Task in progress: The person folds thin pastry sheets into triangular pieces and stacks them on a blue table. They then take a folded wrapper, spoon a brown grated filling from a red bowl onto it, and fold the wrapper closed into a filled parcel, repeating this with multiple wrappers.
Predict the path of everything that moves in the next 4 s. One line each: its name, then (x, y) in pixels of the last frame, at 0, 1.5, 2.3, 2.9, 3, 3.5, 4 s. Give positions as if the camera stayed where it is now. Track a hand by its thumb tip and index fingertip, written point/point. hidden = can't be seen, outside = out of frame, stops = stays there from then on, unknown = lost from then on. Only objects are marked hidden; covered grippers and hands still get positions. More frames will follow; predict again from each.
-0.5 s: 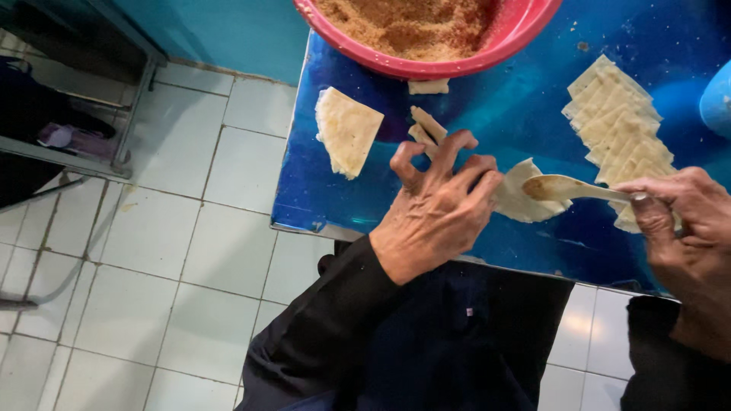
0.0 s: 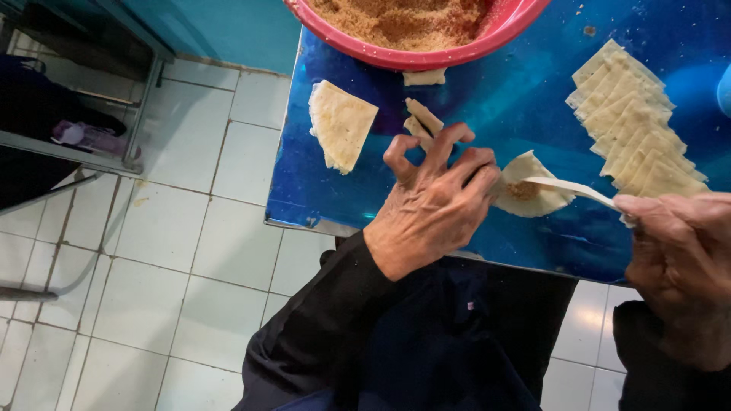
cream plastic spoon: (573, 187) outside outside (597, 178) (586, 183) (651, 121) (442, 30)
left hand: (490, 192)/(487, 182) (486, 189)/(501, 163) (486, 187)/(501, 165) (481, 190)/(495, 175) (484, 190)/(494, 174) (480, 194)/(495, 172) (491, 194)/(490, 169)
right hand: (634, 216)/(625, 206) outside outside (659, 191)/(650, 186) (649, 204)/(641, 200) (698, 174)/(706, 148) (523, 65)/(528, 38)

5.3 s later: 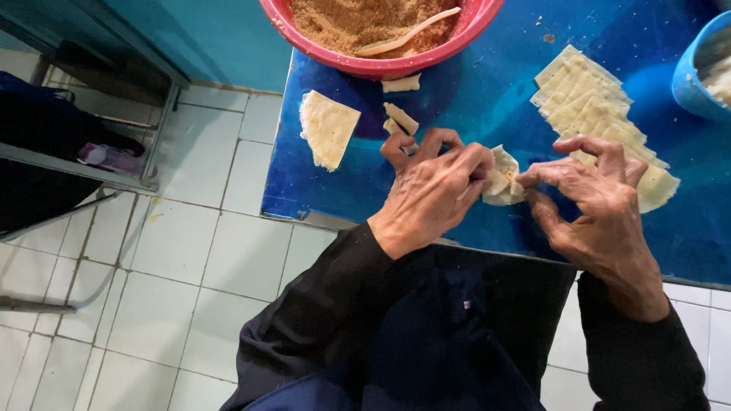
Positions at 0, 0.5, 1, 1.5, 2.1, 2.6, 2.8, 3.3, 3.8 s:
thin pastry wrapper: (504, 178) (502, 176) (502, 168) (505, 171) (501, 163) (503, 159) (504, 160) (502, 155) (502, 138)
left hand: (481, 184)/(486, 170) (480, 193)/(483, 188) (494, 196)/(486, 182) (487, 169)/(497, 160) (482, 171)/(494, 166) (483, 169)/(495, 157) (480, 165)/(496, 154) (483, 163)/(494, 143) (413, 151)/(414, 116)
right hand: (529, 199)/(523, 183) (512, 206)/(517, 188) (524, 192)/(519, 183) (521, 174)/(519, 158) (509, 180)/(513, 161) (515, 175)/(519, 157) (517, 176)/(528, 164) (521, 157)/(520, 149) (516, 166)/(521, 121)

